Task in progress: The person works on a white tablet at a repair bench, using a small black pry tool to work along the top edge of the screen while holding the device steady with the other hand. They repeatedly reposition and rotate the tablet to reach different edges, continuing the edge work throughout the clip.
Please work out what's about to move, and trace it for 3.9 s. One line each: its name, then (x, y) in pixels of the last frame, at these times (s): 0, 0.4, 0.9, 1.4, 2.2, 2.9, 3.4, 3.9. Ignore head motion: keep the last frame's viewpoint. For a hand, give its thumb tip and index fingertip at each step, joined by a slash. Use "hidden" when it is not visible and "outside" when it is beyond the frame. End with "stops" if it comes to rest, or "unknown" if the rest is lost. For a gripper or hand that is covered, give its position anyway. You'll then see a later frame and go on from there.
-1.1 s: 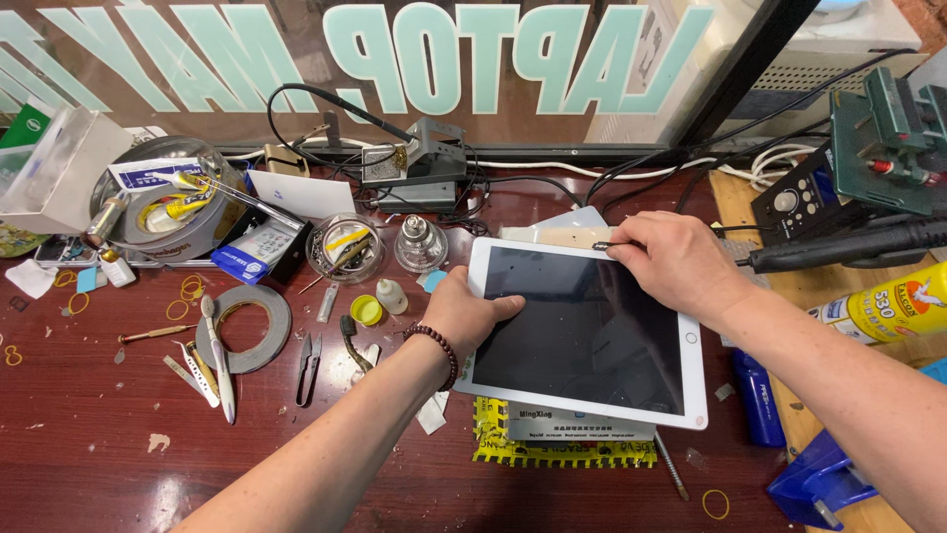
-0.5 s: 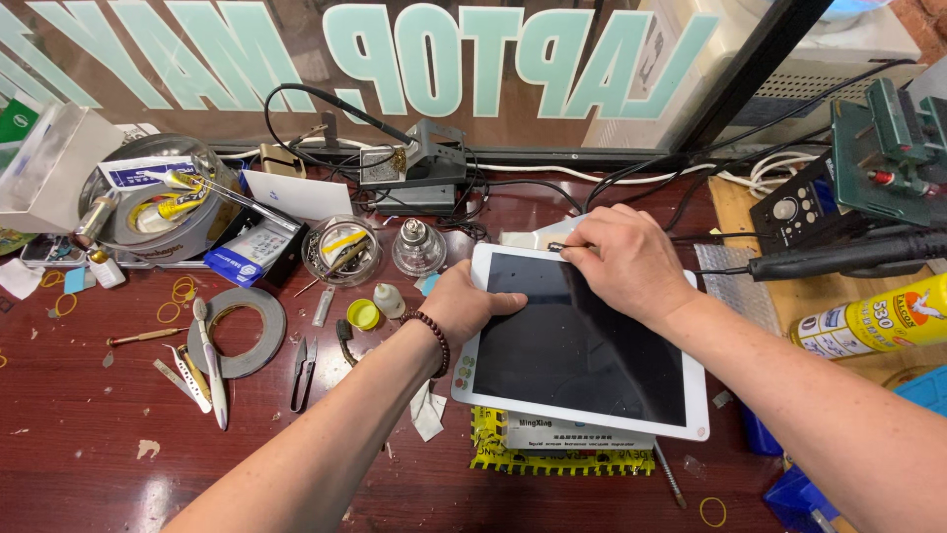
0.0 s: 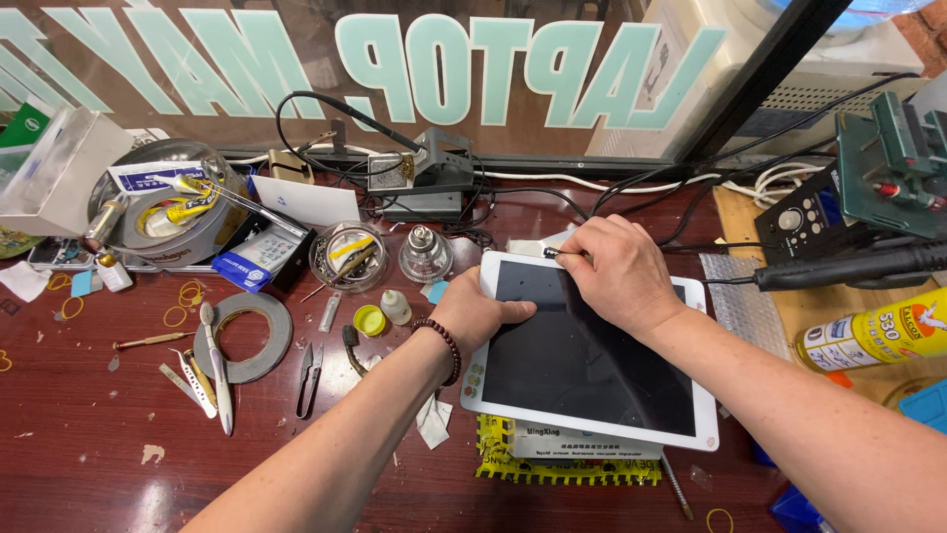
small black pry tool: (553, 253) (541, 251) (534, 250) (531, 253) (585, 260) (651, 270) (666, 275) (672, 274)
right hand: (565, 257)/(575, 260) (552, 255)/(559, 259) (542, 254)/(553, 257) (545, 254)/(551, 254) (600, 263)/(605, 258) (666, 275)/(666, 268) (679, 281)/(682, 274) (689, 277)/(691, 274)

